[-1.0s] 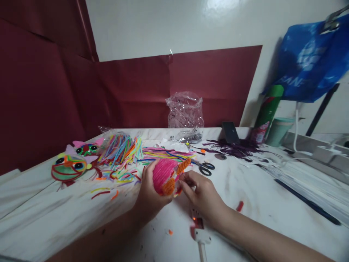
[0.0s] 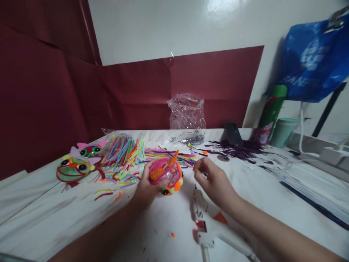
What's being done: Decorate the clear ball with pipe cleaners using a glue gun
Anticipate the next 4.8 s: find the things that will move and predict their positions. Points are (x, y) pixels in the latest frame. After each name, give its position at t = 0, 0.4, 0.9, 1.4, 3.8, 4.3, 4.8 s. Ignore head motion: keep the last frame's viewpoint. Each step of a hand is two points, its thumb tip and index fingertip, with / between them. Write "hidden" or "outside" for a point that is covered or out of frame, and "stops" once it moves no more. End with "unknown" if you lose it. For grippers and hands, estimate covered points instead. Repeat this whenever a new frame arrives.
clear ball decorated with pink and orange pipe cleaners: (166, 176) (168, 177) (168, 179) (169, 181) (176, 169) (164, 167) (167, 172)
left hand: (168, 180)/(156, 160) (170, 183)/(158, 161) (173, 189)/(160, 164) (173, 189)/(164, 165) (170, 168)/(174, 168) (158, 161)/(164, 160) (164, 169)/(166, 163)
right hand: (197, 171)/(197, 173) (201, 165)/(194, 161) (181, 190)/(173, 188) (183, 188)/(172, 183) (182, 186)/(183, 156) (173, 175)/(174, 164) (177, 166)/(179, 167)

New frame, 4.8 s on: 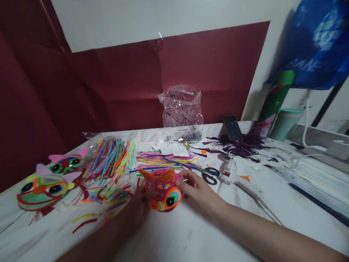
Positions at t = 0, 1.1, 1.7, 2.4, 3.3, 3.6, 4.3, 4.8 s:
clear ball decorated with pink and orange pipe cleaners: (163, 191) (167, 192) (167, 196) (167, 195) (166, 193) (168, 189) (165, 192) (163, 196)
left hand: (158, 189)/(161, 177) (154, 184)/(157, 176) (155, 185)/(156, 182) (158, 189)/(158, 178) (153, 180)/(159, 177) (151, 179)/(152, 178) (155, 183)/(152, 174) (164, 195)/(155, 175)
right hand: (175, 182)/(178, 181) (173, 197)/(170, 179) (175, 196)/(172, 185) (173, 199)/(170, 182) (173, 198)/(172, 183) (176, 188)/(177, 184) (172, 195)/(172, 185) (168, 208)/(170, 182)

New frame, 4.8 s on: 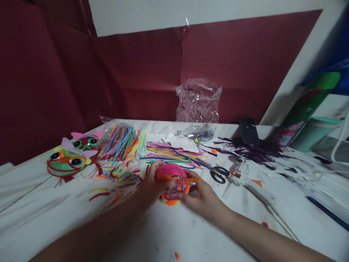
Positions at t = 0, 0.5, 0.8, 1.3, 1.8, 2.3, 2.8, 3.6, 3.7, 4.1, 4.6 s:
clear ball decorated with pink and orange pipe cleaners: (171, 183) (173, 181) (175, 177) (177, 179) (178, 180) (177, 179) (177, 178) (177, 180) (177, 180) (177, 178) (175, 174)
left hand: (173, 182)/(164, 164) (176, 184)/(166, 164) (167, 169)/(166, 164) (164, 168)/(164, 169) (167, 171)/(163, 171) (164, 167)/(164, 170) (165, 168)/(164, 169) (168, 173)/(162, 173) (168, 174)/(162, 173) (167, 171)/(165, 171) (173, 187)/(163, 162)
right hand: (176, 194)/(179, 172) (178, 188)/(181, 172) (182, 179)/(183, 173) (185, 180)/(182, 172) (184, 184)/(182, 173) (184, 179)/(182, 173) (185, 176)/(181, 171) (184, 182)/(182, 173) (184, 183)/(182, 173) (185, 180)/(183, 170) (186, 183)/(183, 161)

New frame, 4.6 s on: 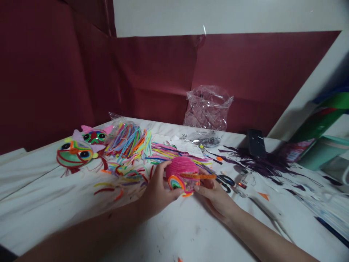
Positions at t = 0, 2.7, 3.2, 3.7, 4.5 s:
left hand: (179, 189)/(171, 164) (175, 168)/(176, 167) (170, 165)/(176, 166) unknown
right hand: (195, 187)/(192, 164) (192, 180)/(189, 171) (193, 179)/(189, 171) (192, 181)/(188, 174) (197, 173)/(195, 181)

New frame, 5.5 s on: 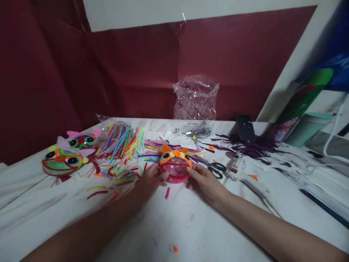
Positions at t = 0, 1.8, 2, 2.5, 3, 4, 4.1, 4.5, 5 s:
left hand: (170, 172)/(167, 167) (158, 162)/(157, 167) (156, 160)/(158, 164) (158, 163)/(161, 164) (163, 168)/(161, 172) (165, 168)/(160, 165) (164, 168)/(161, 166) (163, 167)/(159, 166) (162, 168)/(159, 170)
right hand: (185, 166)/(188, 172) (182, 173)/(183, 171) (182, 173)/(182, 170) (186, 168)/(181, 165) (186, 166)/(182, 162) (182, 174)/(183, 160) (182, 175)/(183, 159) (180, 184)/(183, 160) (176, 184)/(182, 162)

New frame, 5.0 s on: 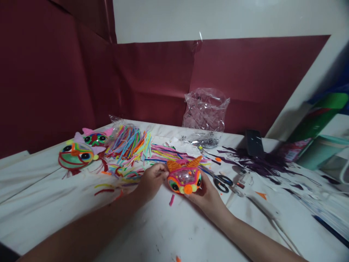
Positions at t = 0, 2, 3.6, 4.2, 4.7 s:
left hand: (171, 173)/(167, 175) (177, 183)/(173, 162) (177, 186)/(172, 162) (176, 189)/(169, 163) (176, 186)/(169, 163)
right hand: (184, 190)/(190, 169) (187, 192)/(194, 174) (187, 192)/(194, 175) (185, 192)/(191, 176) (186, 192)/(190, 175)

